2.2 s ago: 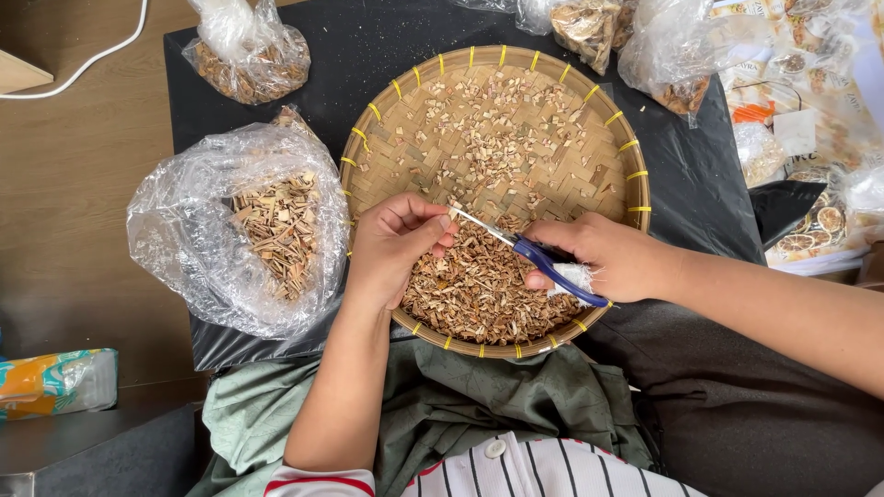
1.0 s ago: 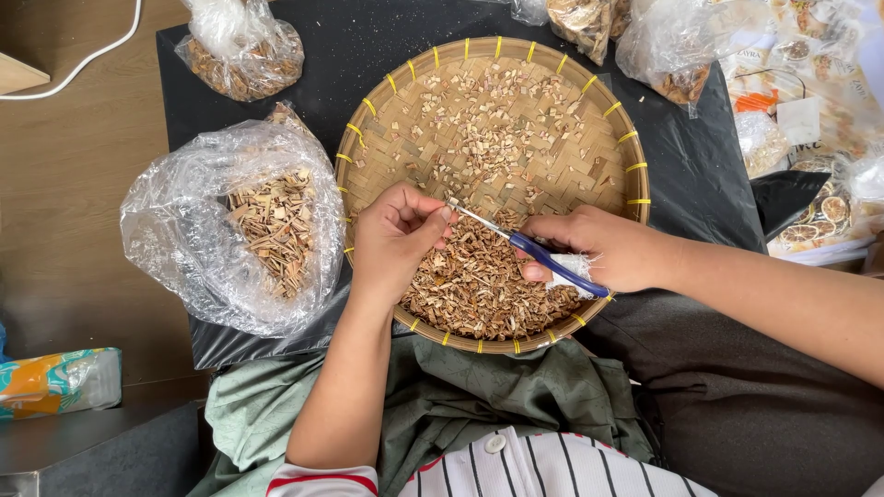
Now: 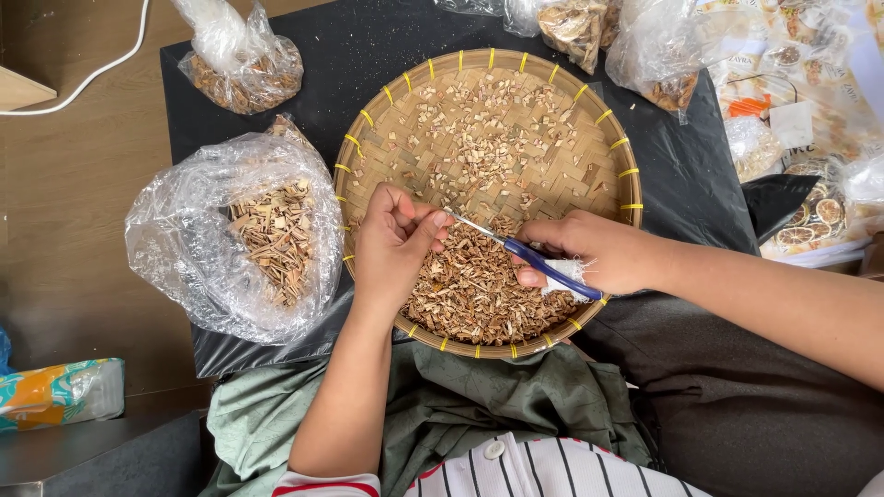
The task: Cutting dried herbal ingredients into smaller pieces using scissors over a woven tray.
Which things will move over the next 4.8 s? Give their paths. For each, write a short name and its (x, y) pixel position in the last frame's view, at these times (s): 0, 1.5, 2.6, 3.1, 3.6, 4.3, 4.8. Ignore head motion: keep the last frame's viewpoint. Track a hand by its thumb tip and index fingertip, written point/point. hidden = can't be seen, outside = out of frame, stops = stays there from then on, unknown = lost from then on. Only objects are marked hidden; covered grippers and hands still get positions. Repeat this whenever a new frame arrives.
blue-handled scissors: (519, 250) (543, 219) (534, 199) (539, 201) (541, 200) (545, 193) (543, 194)
left hand: (440, 215)/(417, 214) (415, 261)/(424, 238) (434, 236)/(414, 217) (427, 231)/(408, 208) (435, 245)/(415, 218) (274, 266)/(284, 254) (305, 264)/(307, 250)
right hand: (516, 273)/(523, 264) (532, 254)/(538, 181) (529, 233)/(544, 174) (532, 235)/(549, 179) (530, 236)/(546, 176) (535, 255)/(548, 163) (538, 230)/(543, 165)

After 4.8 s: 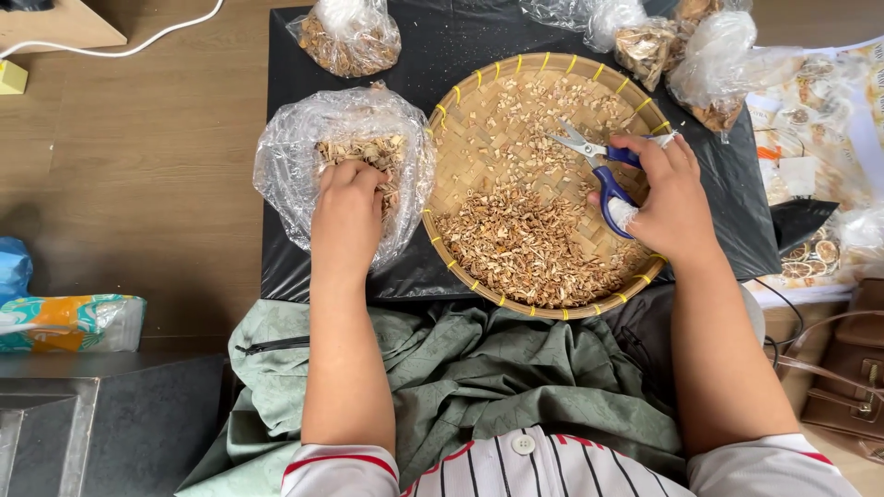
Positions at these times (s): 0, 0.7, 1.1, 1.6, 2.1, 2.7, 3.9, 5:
blue-handled scissors: (605, 164) (642, 149) (640, 150) (627, 154) (620, 163) (563, 223) stops
pale dried herb slice: hidden hidden (382, 182) (377, 174) (453, 170) (515, 172) (513, 170) (507, 165)
left hand: (377, 198)/(382, 185) (365, 199)/(372, 185) (375, 198)/(367, 188) (385, 191)/(371, 176) (462, 184)/(451, 168) (526, 187)/(512, 180) (510, 187)/(509, 177) (497, 180)/(503, 167)
right hand: (593, 197)/(610, 138) (618, 180)/(653, 126) (619, 186)/(653, 132) (607, 187)/(642, 131) (595, 195)/(629, 148) (550, 250)/(557, 206) (556, 234)/(559, 227) (558, 230)/(564, 231)

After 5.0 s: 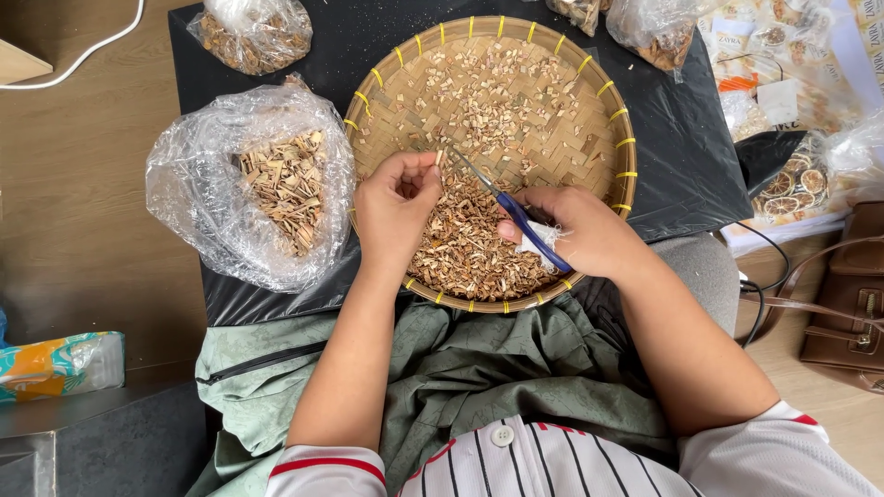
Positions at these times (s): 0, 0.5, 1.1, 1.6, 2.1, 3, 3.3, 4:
pale dried herb slice: (439, 157) (433, 155) (415, 155) (415, 156) (417, 161) (426, 169) (427, 163) (426, 158)
left hand: (431, 176)/(435, 161) (428, 174)/(416, 130) (416, 161)/(410, 147) (404, 158)/(406, 145) (408, 165)/(411, 150) (416, 172)/(421, 158) (418, 170)/(421, 155) (430, 169)/(422, 148)
right hand: (498, 225)/(512, 220) (490, 246)/(504, 209) (489, 250)/(503, 206) (488, 252)/(502, 210) (496, 251)/(511, 202) (496, 257)/(505, 204) (494, 252)/(503, 208) (489, 250)/(505, 204)

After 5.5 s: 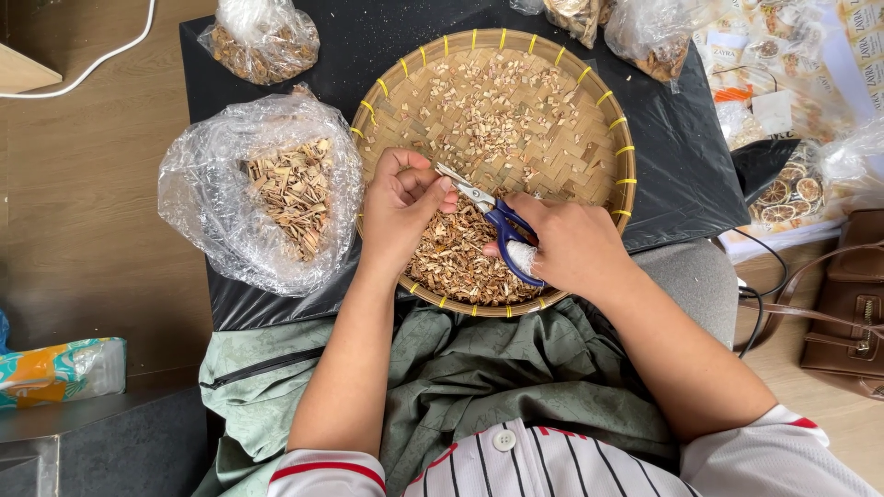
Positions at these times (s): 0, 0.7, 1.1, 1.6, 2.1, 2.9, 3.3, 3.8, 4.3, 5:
right hand: (494, 252)/(508, 204) (506, 234)/(522, 195) (495, 237)/(513, 196) (492, 248)/(508, 206) (496, 245)/(508, 224) (499, 243)/(516, 240) (500, 237)/(517, 232) (495, 248)/(512, 228) (497, 244)/(517, 242) (502, 241)/(520, 236)

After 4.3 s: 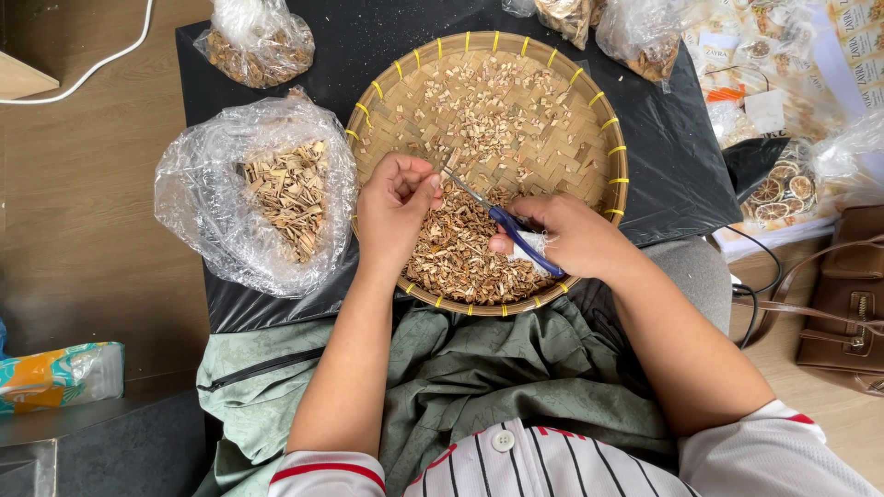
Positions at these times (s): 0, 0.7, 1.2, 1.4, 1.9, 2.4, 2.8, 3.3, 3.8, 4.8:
blue-handled scissors: (503, 220) (506, 217) (502, 218) (502, 218) (502, 221) (501, 220) (500, 221) (499, 222) (513, 199) (508, 202)
left hand: (434, 180)/(428, 172) (432, 178)/(432, 171) (435, 181)/(435, 174) (435, 180)/(435, 174) (431, 178)/(427, 170) (433, 181)/(428, 176) (430, 178)/(424, 174) (432, 182)/(422, 178) (434, 182)/(441, 152) (438, 186)/(435, 182)
right hand: (491, 243)/(510, 241) (495, 240)/(513, 235) (492, 242)/(509, 235) (490, 243)/(508, 239) (492, 243)/(510, 237) (490, 246)/(510, 240) (491, 249)/(510, 239) (490, 246)/(510, 240) (503, 222)/(513, 219) (499, 227)/(513, 209)

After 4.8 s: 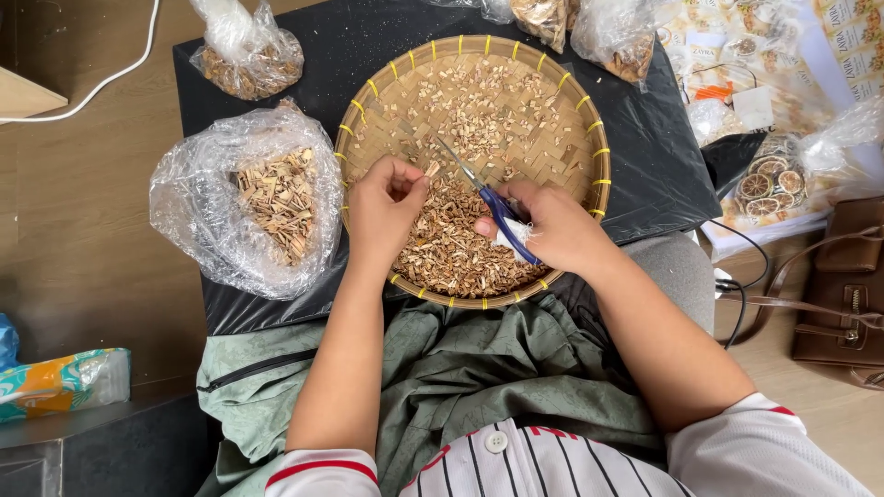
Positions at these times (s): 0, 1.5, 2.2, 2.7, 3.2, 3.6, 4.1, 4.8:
blue-handled scissors: (490, 199) (486, 213) stops
right hand: (481, 223)/(496, 206) (474, 241)/(488, 225) (475, 241)/(496, 237) stops

